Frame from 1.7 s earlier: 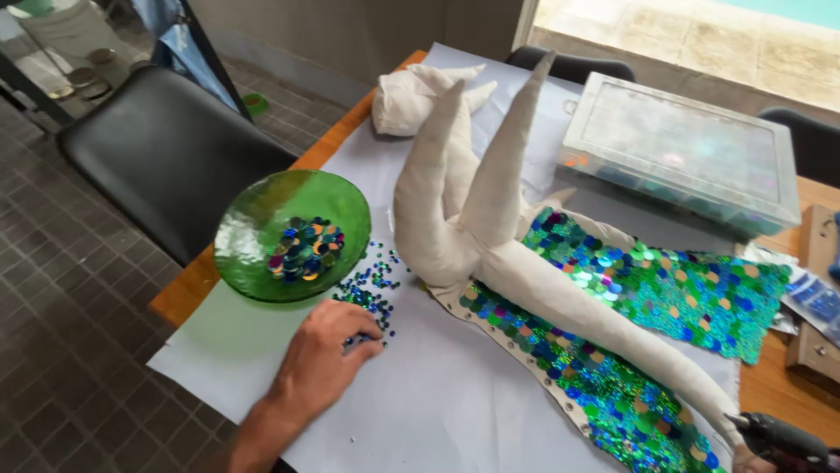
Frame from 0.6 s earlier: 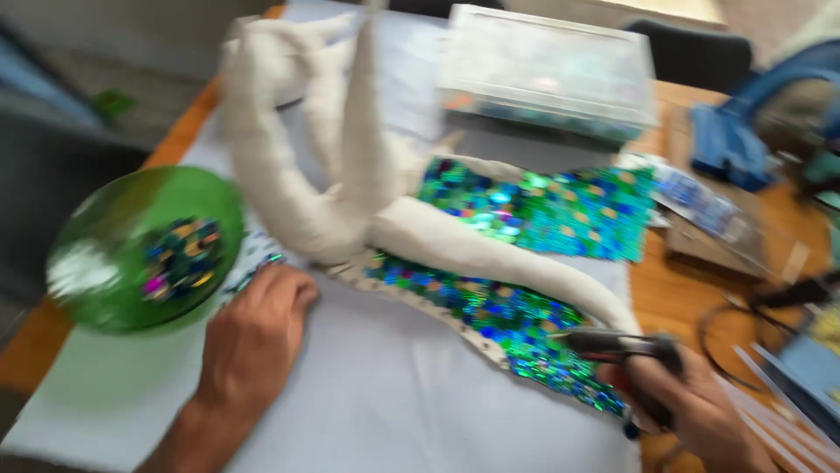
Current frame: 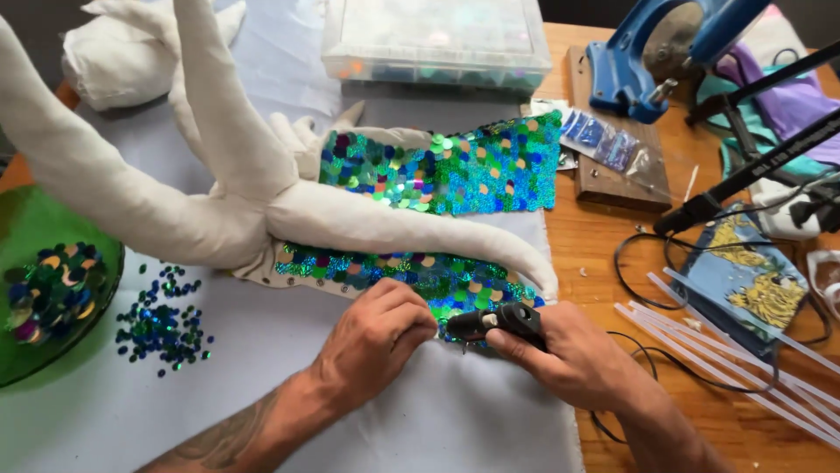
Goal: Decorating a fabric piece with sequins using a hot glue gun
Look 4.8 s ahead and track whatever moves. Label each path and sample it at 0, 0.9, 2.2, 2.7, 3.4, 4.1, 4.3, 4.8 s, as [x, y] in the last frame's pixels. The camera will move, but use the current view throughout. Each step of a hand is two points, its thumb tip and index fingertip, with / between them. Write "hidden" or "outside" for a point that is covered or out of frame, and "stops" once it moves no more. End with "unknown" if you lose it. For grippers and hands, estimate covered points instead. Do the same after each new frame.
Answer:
black hot glue gun: [507, 325] [510, 322] [542, 310] [546, 305] stops
left hand: [439, 325]/[428, 329] [442, 323]/[432, 327] [419, 338]/[434, 339] [425, 346]/[422, 362] [397, 343]/[433, 338] [394, 337]/[433, 333] [411, 342]/[435, 334] [388, 349]/[432, 341]
right hand: [491, 340]/[540, 354] [494, 338]/[539, 358] [534, 319]/[525, 345] [550, 312]/[510, 325] [554, 314]/[508, 307] [551, 315]/[508, 326] [548, 316]/[512, 331] [552, 317]/[515, 327]

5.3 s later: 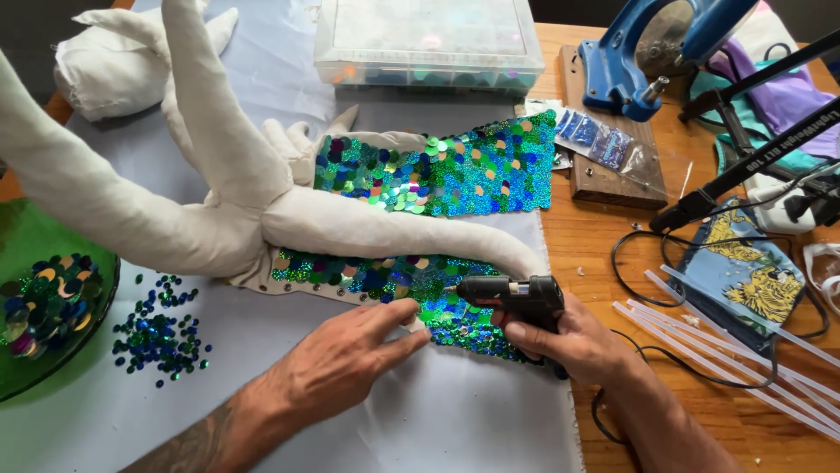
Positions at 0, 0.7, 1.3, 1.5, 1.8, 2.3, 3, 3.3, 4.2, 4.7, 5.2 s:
black hot glue gun: [524, 298] [524, 297] [526, 296] [526, 295] [525, 297] [534, 301] [563, 302] [562, 301] [490, 333] [484, 329] [484, 327]
left hand: [372, 342]/[424, 331] [381, 355]/[430, 348] [357, 358]/[417, 342] [388, 353]/[434, 343] [407, 453]/[396, 442] [366, 457]/[374, 461] [191, 374]/[192, 355] [202, 370]/[208, 356] [416, 347]/[416, 348] [424, 337]/[424, 336] [426, 338]/[426, 340]
right hand: [510, 332]/[494, 320] [514, 329]/[497, 322] [514, 328]/[493, 318] [515, 330]/[497, 321] [515, 330]/[502, 327] [521, 335]/[495, 318] [556, 339]/[529, 306] [558, 336]/[536, 304] [484, 339]/[520, 378] [473, 334]/[514, 370] [476, 330]/[515, 379]

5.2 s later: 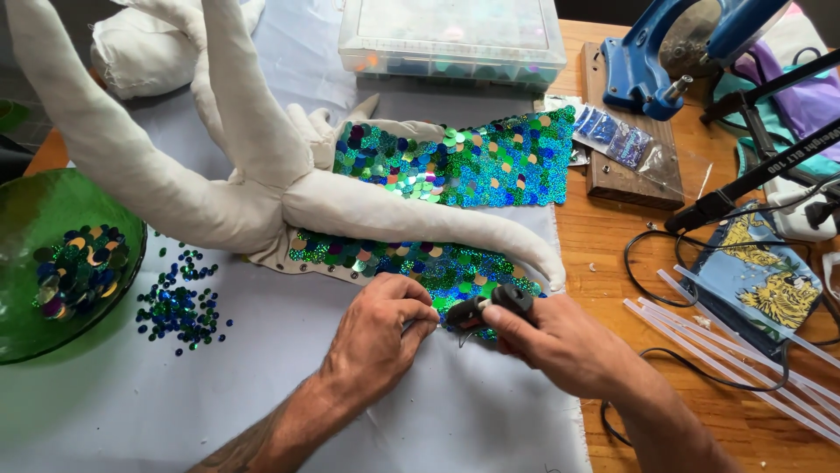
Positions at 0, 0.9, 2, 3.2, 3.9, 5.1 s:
black hot glue gun: [495, 310] [540, 294] [547, 288] [540, 301] [535, 305] [524, 296]
left hand: [437, 319]/[436, 321] [405, 326]/[436, 322] [383, 334]/[435, 312] [232, 323]/[242, 326] [286, 396]/[275, 386] [392, 337]/[385, 314]
right hand: [487, 312]/[523, 361] [541, 291]/[528, 340] [559, 283]/[526, 328] [546, 296]/[526, 322] [539, 301]/[538, 347] [520, 314]/[503, 328]

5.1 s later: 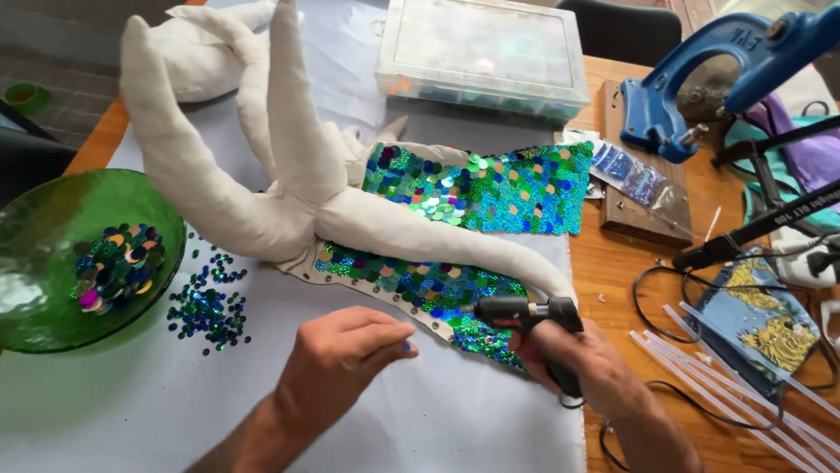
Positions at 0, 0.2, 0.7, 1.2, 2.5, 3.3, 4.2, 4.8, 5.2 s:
black hot glue gun: [537, 319] [526, 322] [494, 351] [512, 342] [508, 315] [503, 313] [539, 317] [562, 313] [567, 318]
small blue sequin: [407, 347] [432, 361] [443, 366] [459, 373] [450, 327] [449, 329] hidden hidden hidden
left hand: [416, 351]/[411, 329] [433, 357]/[423, 358] [440, 364]/[436, 363] [456, 373]/[455, 383] [447, 324]/[442, 326] [447, 324]/[443, 324] [444, 329]/[446, 320] [410, 335]/[453, 323] [394, 346]/[391, 342]
right hand: [533, 337]/[515, 348] [483, 364]/[490, 337] [448, 371]/[464, 340] [464, 370]/[476, 338] [496, 309]/[531, 374] [488, 307]/[532, 370] [535, 310]/[534, 363] [575, 310]/[534, 340] [581, 308]/[542, 321]

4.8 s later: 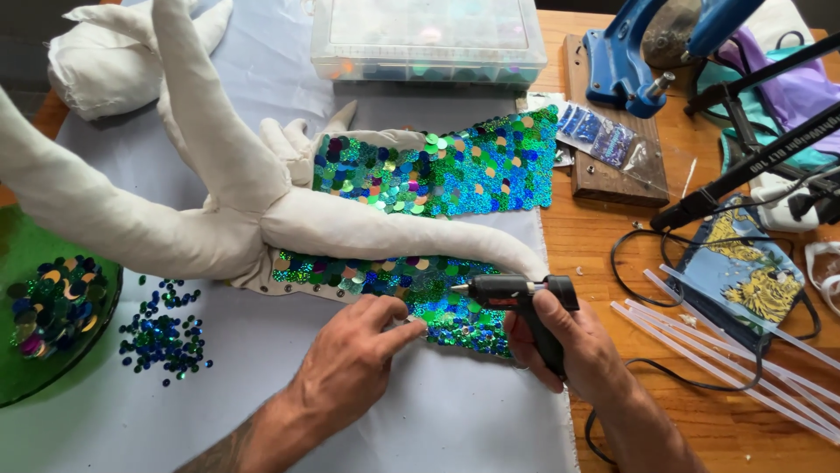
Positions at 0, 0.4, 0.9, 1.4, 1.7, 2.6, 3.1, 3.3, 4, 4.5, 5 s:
black hot glue gun: [530, 300] [542, 300] [538, 298] [535, 297] [526, 301] [496, 323] [508, 315] [484, 318] [472, 312] [481, 310] [510, 306]
left hand: [377, 340]/[420, 323] [358, 355]/[352, 354] [184, 329]/[187, 311] [182, 313]/[197, 310] [191, 306]/[192, 296] [384, 342]/[377, 343] [425, 323]/[416, 327] [418, 322]/[409, 325] [418, 319]/[409, 330] [416, 318]/[411, 329] [391, 327]/[418, 324]
right hand: [542, 297]/[505, 330] [554, 289]/[517, 306] [551, 292]/[514, 297] [547, 293]/[508, 297] [538, 297]/[498, 324] [485, 322]/[523, 374] [493, 320]/[533, 370] [472, 318]/[516, 364] [458, 313]/[516, 345] [468, 311]/[518, 350] [504, 301]/[511, 354]

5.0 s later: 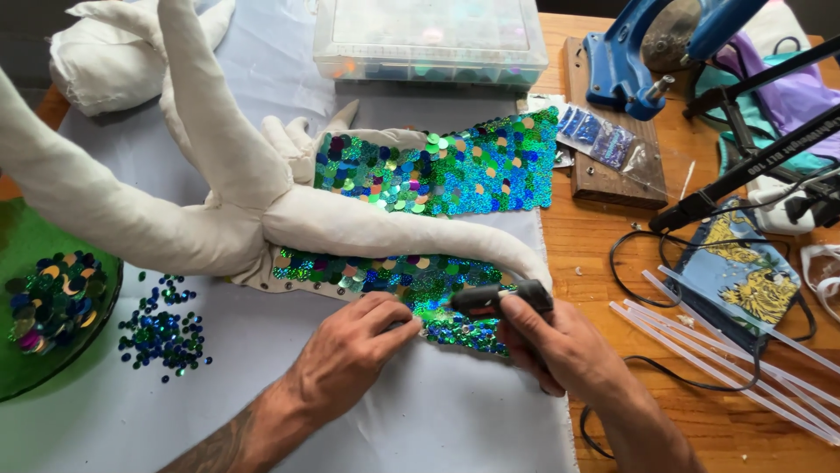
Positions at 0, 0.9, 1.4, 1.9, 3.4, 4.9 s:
black hot glue gun: [511, 305] [515, 297] [522, 301] [514, 305] [491, 324] [471, 318]
left hand: [391, 325]/[418, 322] [386, 332]/[422, 325] [326, 345]/[321, 343] [181, 310]/[189, 308] [194, 308]/[207, 310] [417, 330]/[417, 326]
right hand: [505, 300]/[510, 353] [514, 294]/[510, 343] [522, 297]/[503, 339] [514, 299]/[496, 337] [483, 328]/[514, 376] [458, 324]/[506, 353]

